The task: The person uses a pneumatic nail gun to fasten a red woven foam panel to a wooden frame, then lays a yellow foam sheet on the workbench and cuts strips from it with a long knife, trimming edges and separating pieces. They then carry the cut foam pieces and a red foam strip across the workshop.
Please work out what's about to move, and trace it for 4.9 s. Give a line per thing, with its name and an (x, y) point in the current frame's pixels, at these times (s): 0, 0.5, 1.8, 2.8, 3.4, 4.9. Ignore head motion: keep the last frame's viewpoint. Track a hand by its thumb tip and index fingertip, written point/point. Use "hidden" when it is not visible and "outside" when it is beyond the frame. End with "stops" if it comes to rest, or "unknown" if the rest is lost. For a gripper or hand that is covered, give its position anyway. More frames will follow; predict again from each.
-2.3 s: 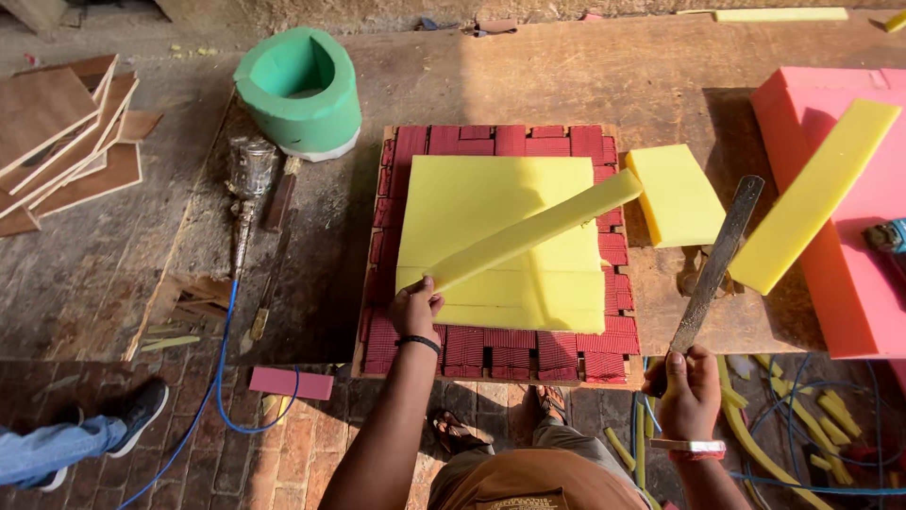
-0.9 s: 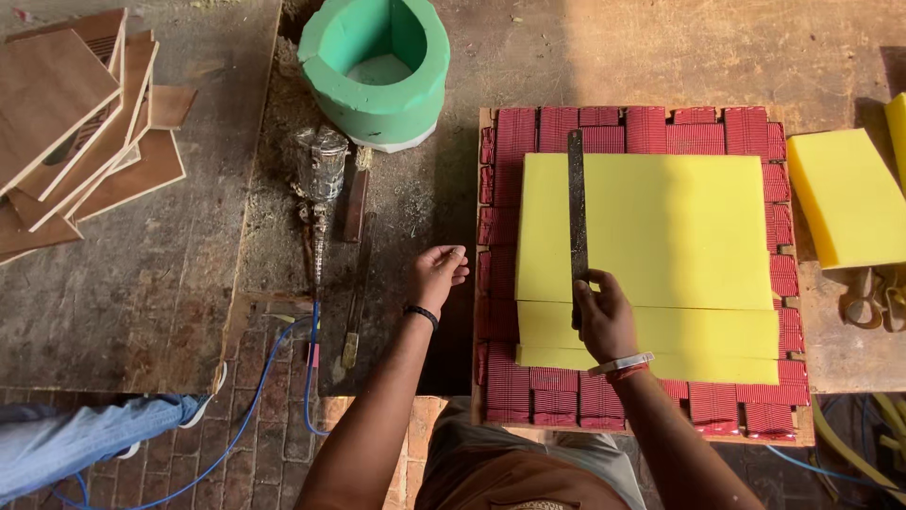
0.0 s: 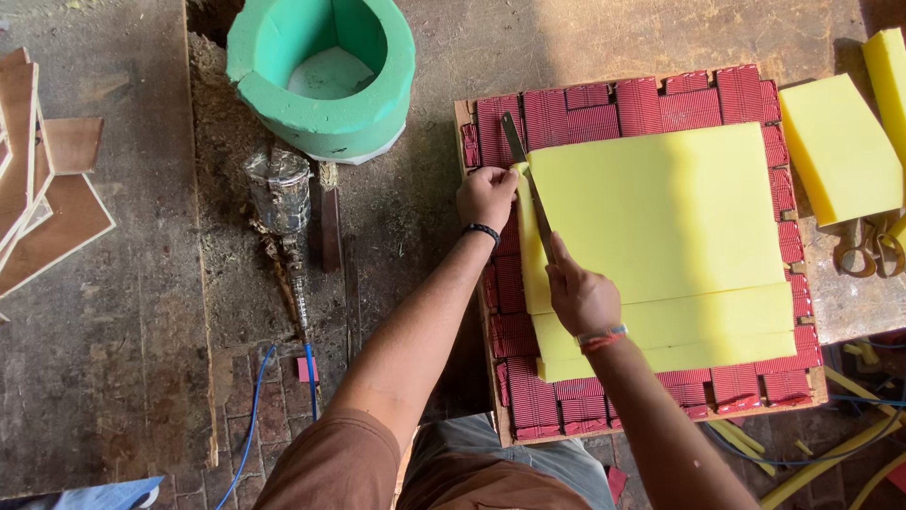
long flat knife blade: (535, 198) (559, 333) (551, 343) (595, 343) (611, 354) (665, 349)
thin yellow foam offcut strip: (531, 241) (523, 260) (457, 379) (430, 422) hidden hidden
left hand: (513, 171)/(510, 180) (475, 175)/(475, 182) (433, 412)/(439, 385) (422, 417)/(417, 399) (530, 332)/(524, 319) (461, 389)/(469, 369)
right hand: (551, 269)/(554, 236) (574, 399)/(578, 362) (565, 397)/(565, 361) (620, 427)/(624, 386) (628, 432)/(635, 393) (701, 427)/(695, 419)

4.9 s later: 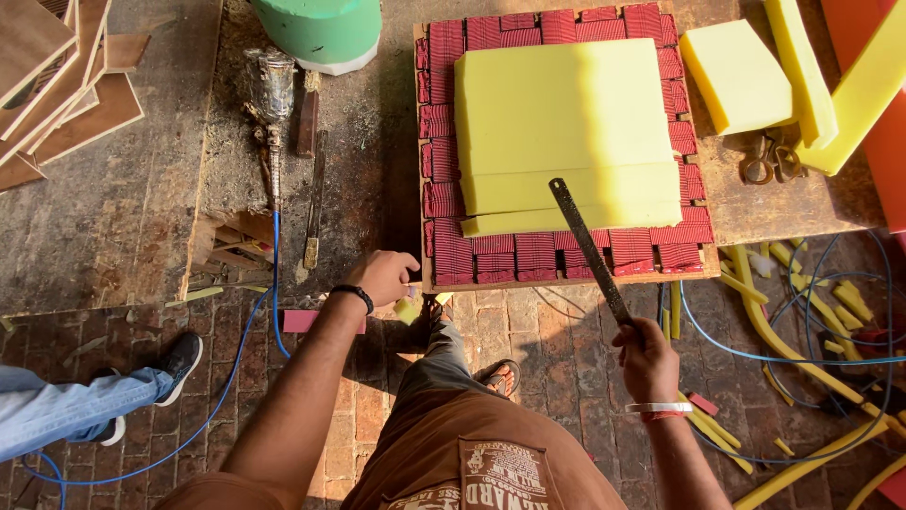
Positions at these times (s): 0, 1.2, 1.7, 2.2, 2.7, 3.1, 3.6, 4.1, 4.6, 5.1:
long flat knife blade: (592, 258) (496, 187) (519, 166) (531, 140) (479, 206) (483, 210) (540, 204) (594, 204) (591, 209) (610, 208)
thin yellow foam offcut strip: hidden hidden hidden hidden hidden hidden (529, 236) (520, 245) (499, 247) (488, 257)
left hand: (407, 283)/(417, 268) (487, 256)/(484, 254) (493, 236)/(492, 210) (484, 230)/(445, 201) (450, 223)/(449, 233) (451, 221)/(452, 227) (444, 232)/(446, 237) (433, 249)/(434, 252) (430, 251)/(433, 255) (424, 274)/(432, 279)
right hand: (621, 327)/(619, 324) (529, 238)/(530, 250) (566, 215)/(567, 224) (597, 181)/(588, 184) (549, 195)/(542, 194) (545, 198)/(544, 197) (590, 193)/(586, 192) (641, 192)/(631, 191) (644, 194)/(633, 195) (668, 197)/(657, 200)

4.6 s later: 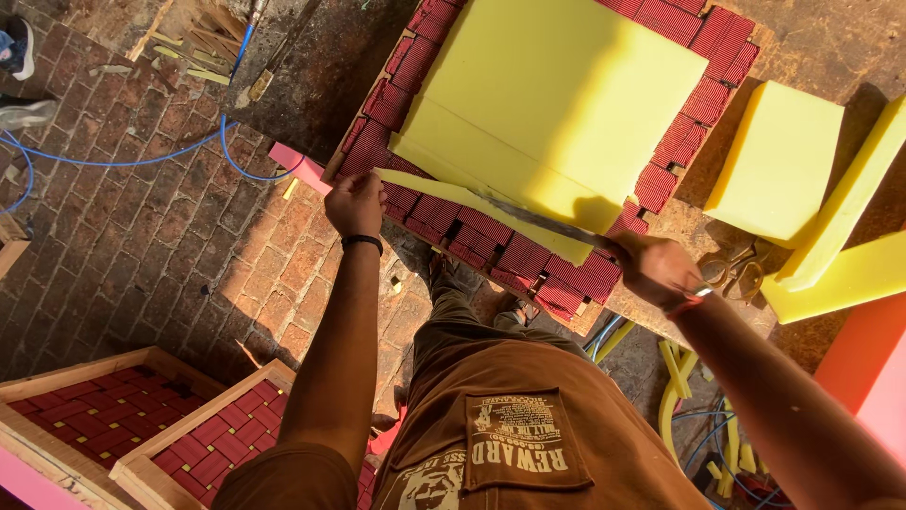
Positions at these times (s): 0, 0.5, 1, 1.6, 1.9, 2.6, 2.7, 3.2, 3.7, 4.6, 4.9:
long flat knife blade: (552, 225) (581, 237) (616, 222) (617, 179) (690, 348) (712, 261) (718, 217) (768, 42) (693, 19) (507, 172) (415, 176)
wooden seat frame with red webbing and yellow foam pad: (549, 106) (549, 106) (549, 106) (549, 106) (549, 106) (549, 106) (537, 119) (520, 130) (504, 139) (489, 129) (489, 129)
thin yellow foam offcut strip: (481, 207) (463, 209) (418, 235) (466, 279) (466, 279) (466, 279) (466, 279) hidden hidden hidden hidden
left hand: (376, 169)/(378, 175) (354, 187)/(360, 196) (324, 204)/(319, 206) (344, 259)/(342, 238) (385, 263)/(390, 246) (596, 321)/(602, 289) (610, 324)/(615, 273) (544, 341)/(564, 293) (453, 335)/(486, 314) (338, 221)/(359, 211) (346, 217)/(346, 203)
right hand: (608, 243)/(601, 239) (637, 262)/(629, 258) (660, 293)/(660, 286) (590, 256)/(593, 268) (625, 399)/(628, 404) (659, 308)/(639, 304) (673, 271)/(652, 270) (711, 130)/(702, 130) (671, 100)/(665, 110) (547, 244)/(552, 245) (485, 215)/(482, 210)

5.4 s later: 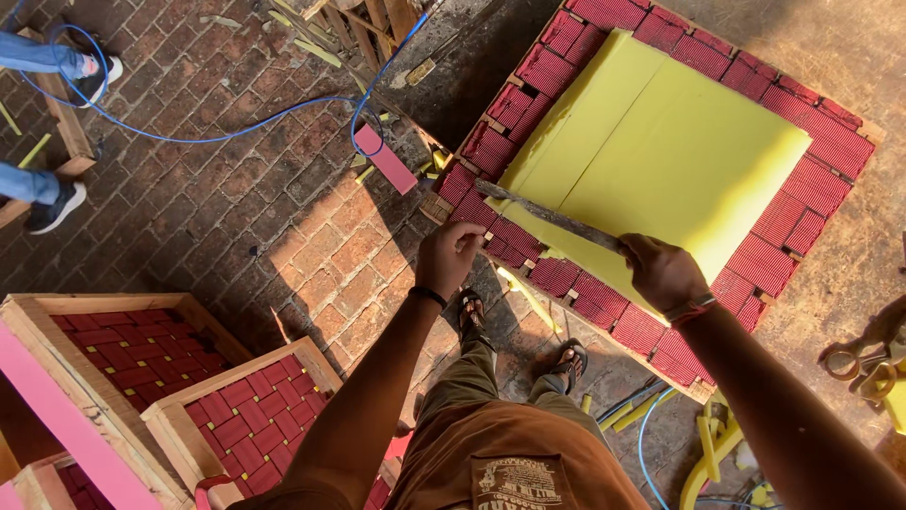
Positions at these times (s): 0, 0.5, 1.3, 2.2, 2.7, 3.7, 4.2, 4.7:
long flat knife blade: (552, 217) (579, 232) (608, 263) (660, 306) (663, 322) (652, 223) (653, 226) (724, 182)
thin yellow foam offcut strip: hidden hidden (582, 267) (598, 285) (585, 308) (493, 284) hidden hidden
short yellow foam scrap: hidden hidden hidden (500, 242) (500, 242) (462, 245) hidden hidden
left hand: (479, 236)/(479, 228) (503, 223)/(504, 195) (489, 215)/(485, 214) (554, 263)/(564, 243) (528, 289)/(527, 289) (451, 243)/(444, 241) (513, 268)/(512, 266) (568, 293)/(540, 291)
right hand: (622, 249)/(616, 241) (634, 255)/(630, 246) (651, 282)/(649, 276) (731, 340)/(721, 333) (756, 366)/(750, 353) (673, 310)/(666, 308) (665, 312)/(675, 307) (739, 223)/(737, 238)

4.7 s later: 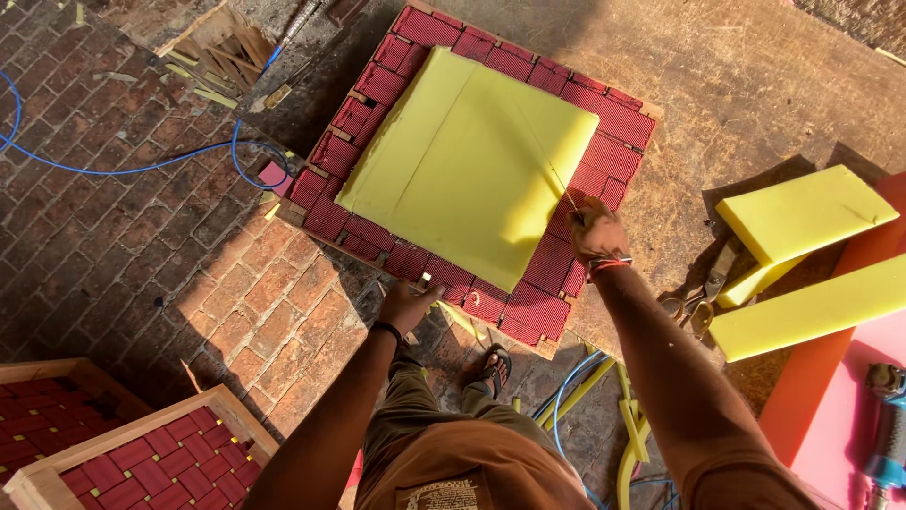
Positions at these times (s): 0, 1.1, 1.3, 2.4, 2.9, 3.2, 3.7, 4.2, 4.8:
long flat knife blade: (551, 170) (527, 206) (518, 222) (453, 187) (366, 160) (405, 190) (420, 210) (450, 233) (527, 294)
wooden seat frame with red webbing and yellow foam pad: (471, 170) (479, 198) (504, 180) (447, 147) stops
thin yellow foam offcut strip: hidden hidden hidden hidden hidden hidden (425, 229) (411, 226) (398, 224)
left hand: (443, 287)/(423, 291) (404, 297)/(389, 305) (372, 214)/(353, 199) (344, 185)/(339, 188) (355, 168)/(355, 178) (356, 174)/(357, 183) (341, 184)/(343, 192) (318, 185)/(321, 194) (298, 188)/(305, 201)
right hand: (567, 202)/(574, 217) (554, 262)/(565, 286) (526, 279)/(529, 299) (499, 233)/(492, 238) (419, 187)/(420, 188) (448, 211)/(450, 207) (454, 224)/(457, 224) (489, 250)/(493, 249) (547, 305)/(545, 307)

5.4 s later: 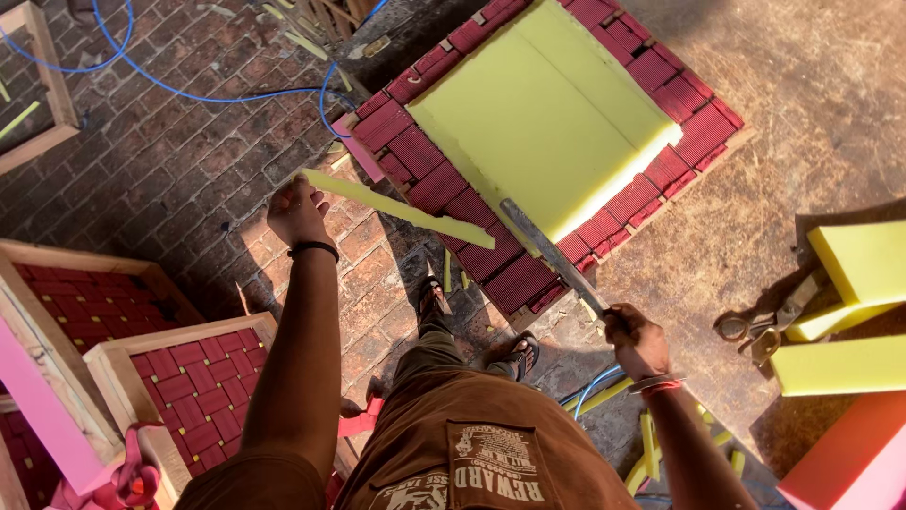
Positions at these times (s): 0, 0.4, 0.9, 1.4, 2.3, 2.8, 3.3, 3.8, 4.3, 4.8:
long flat knife blade: (556, 261) (486, 221) (486, 183) (453, 118) hidden hidden hidden hidden hidden hidden
wooden seat frame with red webbing and yellow foam pad: (542, 127) (542, 127) (542, 127) (542, 127) (541, 152) (493, 148) (185, 409) outside outside outside
thin yellow foam offcut strip: (399, 211) (291, 220) (310, 214) hidden hidden hidden hidden hidden hidden hidden
left hand: (300, 175)/(307, 182) (200, 194)/(203, 207) (288, 177)/(289, 170) (325, 173)/(329, 169) (413, 150)/(422, 183) (399, 132)/(411, 171) (83, 403)/(119, 397) outside outside outside
right hand: (611, 320)/(604, 314) (529, 285)/(523, 281) (488, 260)/(489, 252) (427, 173)/(434, 160) (486, 241)/(482, 240) (447, 342)/(475, 312) (248, 461)/(291, 437) (216, 488)/(248, 491) outside (278, 475)/(286, 470)

